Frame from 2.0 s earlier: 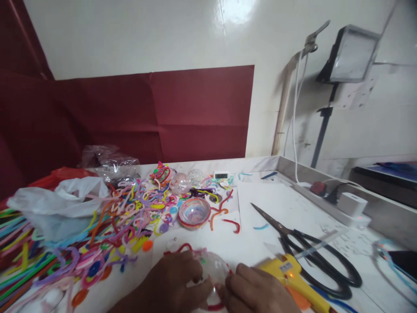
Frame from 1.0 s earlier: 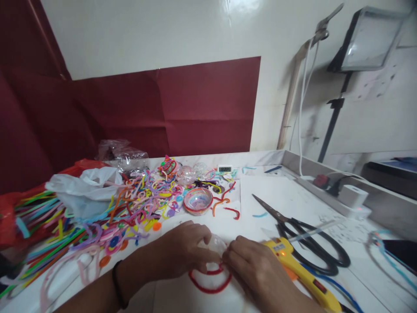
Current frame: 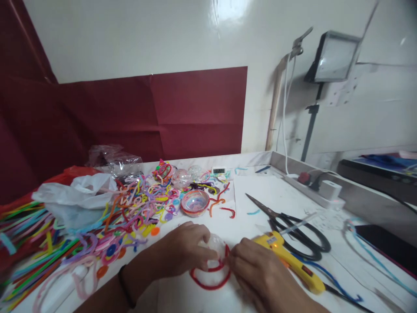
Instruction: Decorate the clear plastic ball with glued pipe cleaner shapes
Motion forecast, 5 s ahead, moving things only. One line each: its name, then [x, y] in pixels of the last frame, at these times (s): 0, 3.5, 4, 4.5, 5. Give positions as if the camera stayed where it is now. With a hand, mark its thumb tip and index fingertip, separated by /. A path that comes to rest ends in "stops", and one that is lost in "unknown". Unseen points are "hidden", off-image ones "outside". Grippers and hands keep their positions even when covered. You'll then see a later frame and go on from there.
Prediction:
clear plastic ball with red trim: [210, 257] hidden hidden [212, 248] [211, 249]
short orange pipe cleaner: [214, 203] [231, 207] [215, 203] [217, 207] [217, 207]
right hand: [234, 267]/[232, 277] [234, 196]/[235, 196] [223, 193]/[225, 190] [223, 206]/[224, 204] [227, 216]/[230, 219]

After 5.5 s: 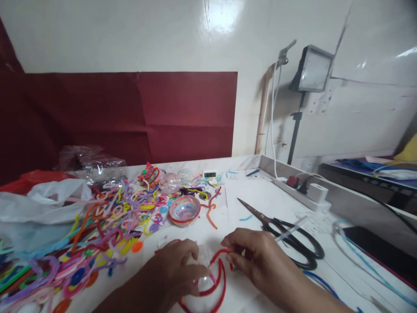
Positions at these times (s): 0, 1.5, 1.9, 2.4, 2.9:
short red pipe cleaner: [220, 252] outside hidden hidden hidden

